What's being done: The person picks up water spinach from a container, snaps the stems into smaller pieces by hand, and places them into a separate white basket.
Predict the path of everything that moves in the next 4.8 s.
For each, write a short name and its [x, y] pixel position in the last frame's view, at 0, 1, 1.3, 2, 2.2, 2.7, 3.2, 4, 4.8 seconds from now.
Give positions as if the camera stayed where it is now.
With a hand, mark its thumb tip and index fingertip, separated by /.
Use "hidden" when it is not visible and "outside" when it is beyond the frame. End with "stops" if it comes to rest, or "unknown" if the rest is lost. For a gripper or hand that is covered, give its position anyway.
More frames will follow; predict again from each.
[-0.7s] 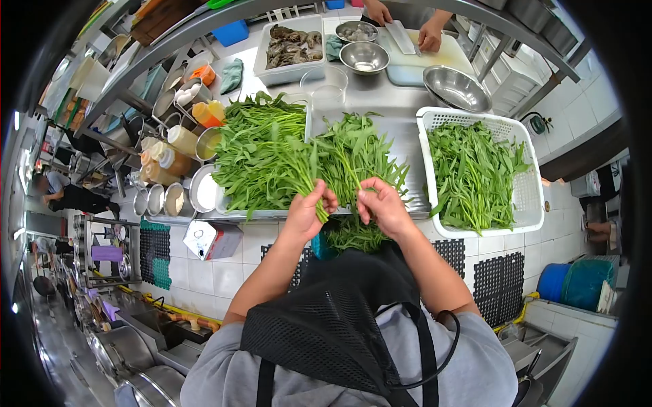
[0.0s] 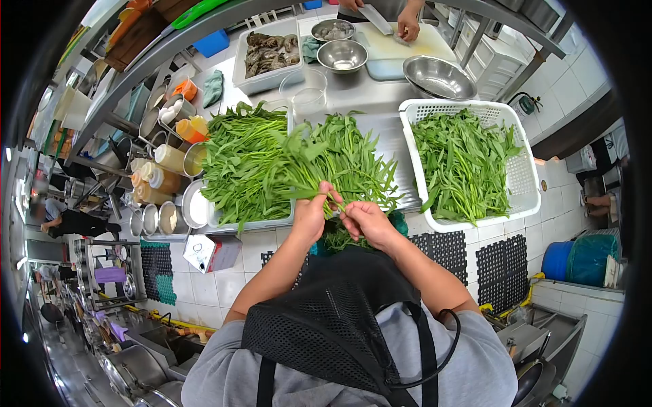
bunch of water spinach: [304, 173] [247, 195] [250, 200] [299, 182] [318, 174] [312, 174] [311, 212] [265, 197] [279, 188]
water spinach stem: hidden hidden [335, 149] [341, 160] [322, 167] hidden hidden hidden hidden
left hand: [325, 181]/[333, 187] [253, 207]/[267, 204] [266, 221]/[272, 204] [328, 187]/[331, 186] [341, 185]/[341, 184] [336, 184]/[336, 181] [334, 222]/[340, 209] [284, 201]/[287, 210] [309, 191]/[315, 193]
right hand: [347, 207]/[342, 215] [329, 183]/[336, 177] [348, 155]/[347, 152] [358, 193]/[359, 184] [352, 203]/[356, 193] [356, 196]/[354, 200] [350, 200]/[345, 203] [337, 203]/[344, 200] [343, 197]/[343, 189]

